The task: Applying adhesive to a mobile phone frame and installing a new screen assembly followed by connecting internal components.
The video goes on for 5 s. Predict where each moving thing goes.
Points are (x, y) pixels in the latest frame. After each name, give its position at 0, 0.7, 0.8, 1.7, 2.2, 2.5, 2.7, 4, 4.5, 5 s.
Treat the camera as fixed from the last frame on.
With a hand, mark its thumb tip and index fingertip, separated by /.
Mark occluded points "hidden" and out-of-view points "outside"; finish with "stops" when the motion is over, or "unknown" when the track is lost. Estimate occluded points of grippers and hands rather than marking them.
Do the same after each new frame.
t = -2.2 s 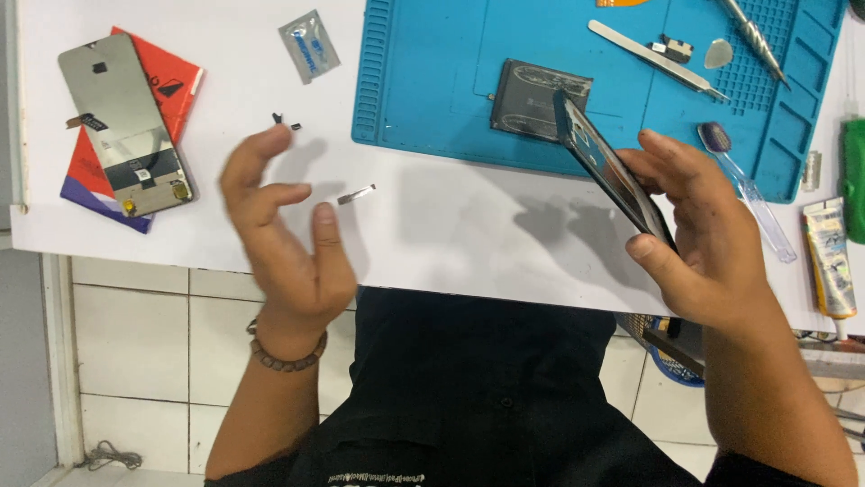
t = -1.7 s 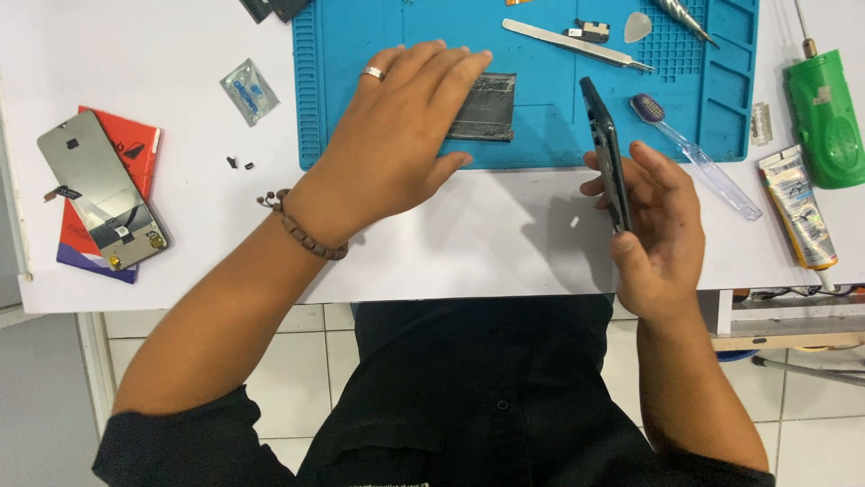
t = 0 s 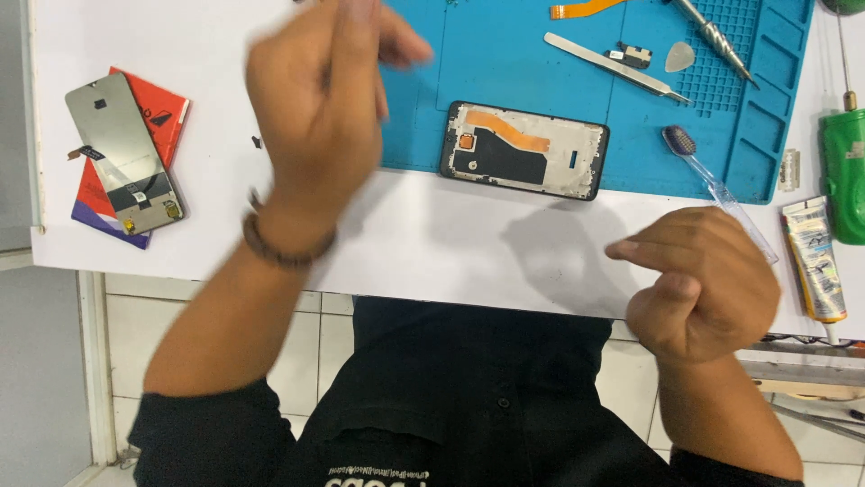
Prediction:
old screen with plain mirrored back: (124, 153) (124, 153) (124, 153) (96, 84) outside (155, 1) stops
red Meetoo packet: (149, 135) (149, 135) (149, 135) (149, 135) (149, 135) (138, 133) (137, 135) (327, 188) (292, 182) (252, 196)
new Meetoo screen assembly: hidden hidden hidden hidden hidden hidden hidden (376, 173) (400, 136) (399, 123)
small green tape tab: hidden hidden hidden hidden hidden hidden hidden hidden (346, 175) (374, 153)
left hand: (352, 70)/(407, 159) (379, 275)/(375, 130) (266, 325)/(405, 160) (138, 126)/outside (182, 14)/outside (203, 125)/(79, 44) (187, 141)/(84, 69) (395, 221)/(322, 191) (359, 207)/(263, 162) (321, 216)/(226, 167)
right hand: (670, 277)/(617, 246) (304, 393)/(285, 240) (363, 318)/(344, 198) (591, 229)/(621, 187) (586, 234)/(617, 188) (585, 235)/(614, 189) (582, 238)/(605, 195) (376, 200)/(375, 192) (478, 113)/(486, 122) (500, 88)/(502, 86)

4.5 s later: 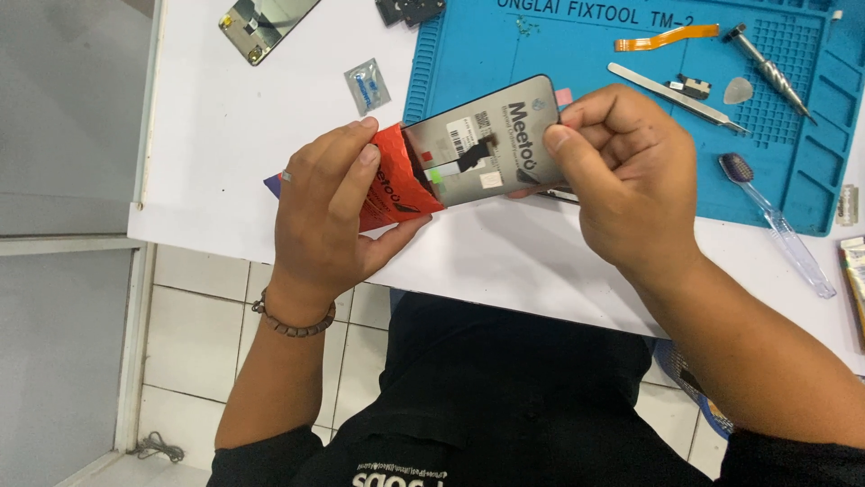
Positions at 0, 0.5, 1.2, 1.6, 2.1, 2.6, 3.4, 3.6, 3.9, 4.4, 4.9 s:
red Meetoo packet: (378, 180) (348, 190) (245, 168) stops
new Meetoo screen assembly: (484, 143) (476, 136) (494, 185) (505, 202) (508, 174) (529, 173) (524, 179) (544, 179) (535, 182) (546, 172) (537, 182)
clear glass protector with white tab: hidden hidden hidden (480, 143) (381, 156) (231, 147) (241, 160) stops
small green tape tab: (432, 174) (450, 161) (487, 229) (507, 241) (498, 207) (520, 206) (505, 219) (520, 213) (537, 210) hidden hidden
left hand: (434, 207)/(375, 154) (397, 213)/(337, 159) (330, 180)/(318, 120) (464, 251)/(471, 198) (304, 192)/(331, 172) (219, 186)/(188, 195) (498, 231)/(512, 192) (513, 226)/(525, 195) (519, 222)/(536, 177) (522, 223)/(538, 189) (523, 223)/(536, 202)
right hand: (554, 129)/(561, 137) (572, 109)/(575, 108) (555, 104)/(549, 104) (544, 111)/(536, 108) (577, 105)/(563, 96) (601, 108)/(590, 98) (601, 125)/(596, 98) (592, 155)/(630, 106) (556, 179)/(549, 149) (532, 190)/(519, 168) (542, 174)/(505, 161)

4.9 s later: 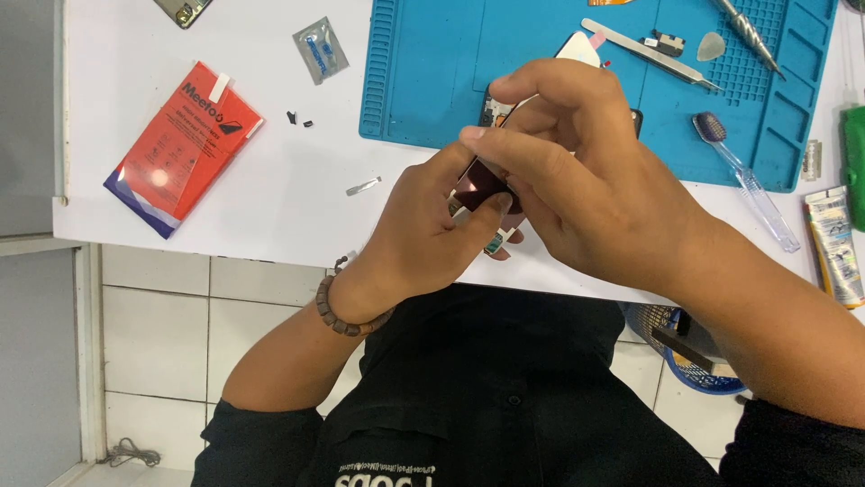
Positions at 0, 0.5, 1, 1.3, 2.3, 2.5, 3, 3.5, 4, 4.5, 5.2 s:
new Meetoo screen assembly: (514, 152) (541, 141) (538, 132) (544, 135) (541, 115) (574, 128) (594, 104) (571, 86) (588, 106) (630, 155) (675, 219)
small green tape tab: hidden hidden hidden hidden (557, 174) (596, 188) (675, 329) hidden hidden hidden hidden
left hand: (500, 197)/(513, 173) (510, 196)/(526, 152) (502, 196)/(519, 151) (502, 191)/(519, 142) (510, 169)/(515, 137) (543, 179)/(550, 142) (551, 171)/(554, 117) (496, 127)/(531, 101) (513, 145)/(543, 115) (548, 195)/(577, 170) (608, 272)/(630, 224)
right hand: (519, 142)/(480, 128) (518, 190)/(517, 187) (522, 177)/(536, 153) (525, 185)/(523, 177) (573, 193)/(566, 180) (633, 208)/(603, 191) (697, 328)/(673, 323) (652, 371)/(632, 350) (618, 359)/(625, 361) (673, 338)/(665, 313) (793, 167)/(800, 187)

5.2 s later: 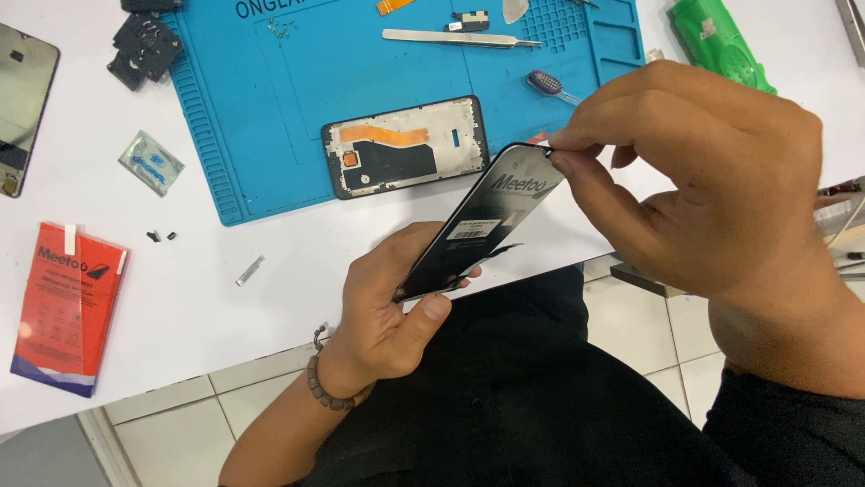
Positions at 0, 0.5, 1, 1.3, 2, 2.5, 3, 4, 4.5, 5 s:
new Meetoo screen assembly: (484, 219) (485, 204) (471, 174) (529, 191) (596, 237) (584, 283) (601, 264) (542, 183) (528, 186) (546, 185)
left hand: (440, 296)/(460, 232) (414, 267)/(457, 218) (393, 236)/(446, 198) (404, 216)/(513, 212) (454, 257)/(459, 188) (468, 249)/(473, 208) (460, 254)/(461, 209) (477, 286)/(480, 265) (480, 278)/(476, 261) (489, 284)/(449, 221)
right hand: (563, 130)/(570, 150) (575, 136)/(570, 150) (629, 319)/(624, 304) (603, 285)/(597, 216) (541, 321)/(551, 177) (505, 319)/(596, 246) (529, 319)/(625, 206) (614, 207)/(539, 124) (599, 203)/(510, 140) (605, 207)/(533, 134)

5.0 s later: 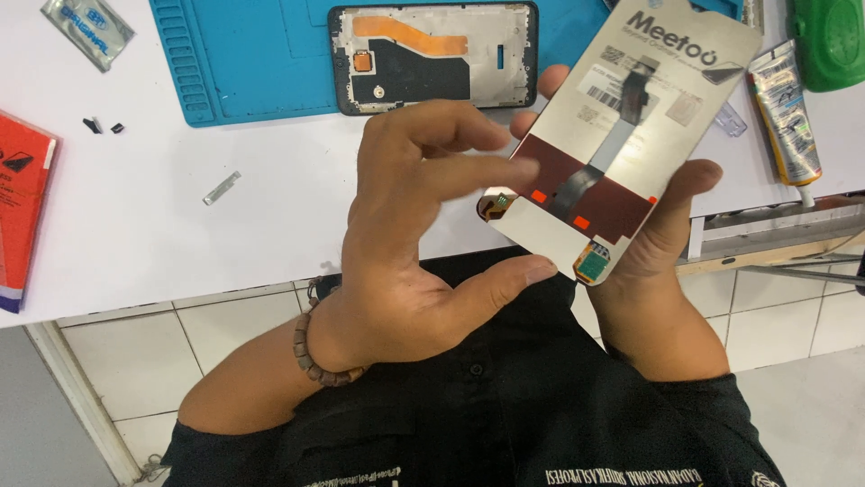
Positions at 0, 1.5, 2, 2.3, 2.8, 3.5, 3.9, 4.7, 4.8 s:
new Meetoo screen assembly: (622, 135) (633, 192) (416, 252) (418, 241) (469, 282) (479, 292) (474, 288) (468, 273) (467, 274)
left hand: (546, 254)/(515, 164) (475, 217)/(481, 176) (364, 213)/(375, 181) (385, 227)/(439, 170) (477, 301)/(497, 228) (491, 305)/(509, 231) (482, 304)/(504, 237) (475, 297)/(503, 226) (475, 298)/(503, 225)
right hand: (717, 176)/(609, 65) (621, 303)/(751, 104) (494, 314)/(485, 245) (493, 313)/(488, 244) (522, 253)/(535, 241) (527, 257)/(543, 261) (510, 282)/(534, 273) (520, 252)/(527, 257) (519, 245)/(526, 258)

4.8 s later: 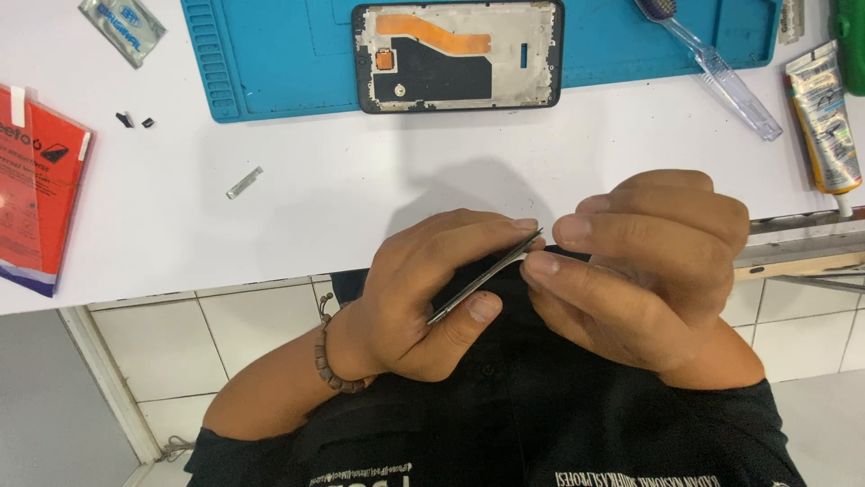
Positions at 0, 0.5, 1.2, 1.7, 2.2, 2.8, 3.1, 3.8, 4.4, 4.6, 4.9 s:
new Meetoo screen assembly: (484, 276) (484, 274) (479, 285) (476, 274) (473, 274) (470, 277) (468, 284) (484, 296) (446, 243) (445, 226) (451, 222)
left hand: (491, 301)/(522, 228) (490, 300)/(517, 227) (502, 308)/(526, 244) (487, 293)/(522, 227) (442, 248)/(494, 211) (446, 251)/(477, 253) (454, 273)/(482, 265) (465, 285)/(491, 286) (388, 201)/(425, 201) (369, 189)/(410, 180) (381, 213)/(413, 190)
right hand: (538, 249)/(544, 263) (532, 273)/(541, 254) (527, 255)/(518, 239) (525, 241)/(524, 226) (508, 247)/(497, 209) (495, 275)/(504, 228) (505, 291)/(513, 256) (512, 314)/(523, 298) (511, 286)/(532, 243) (472, 284)/(492, 236) (468, 254)/(483, 238)

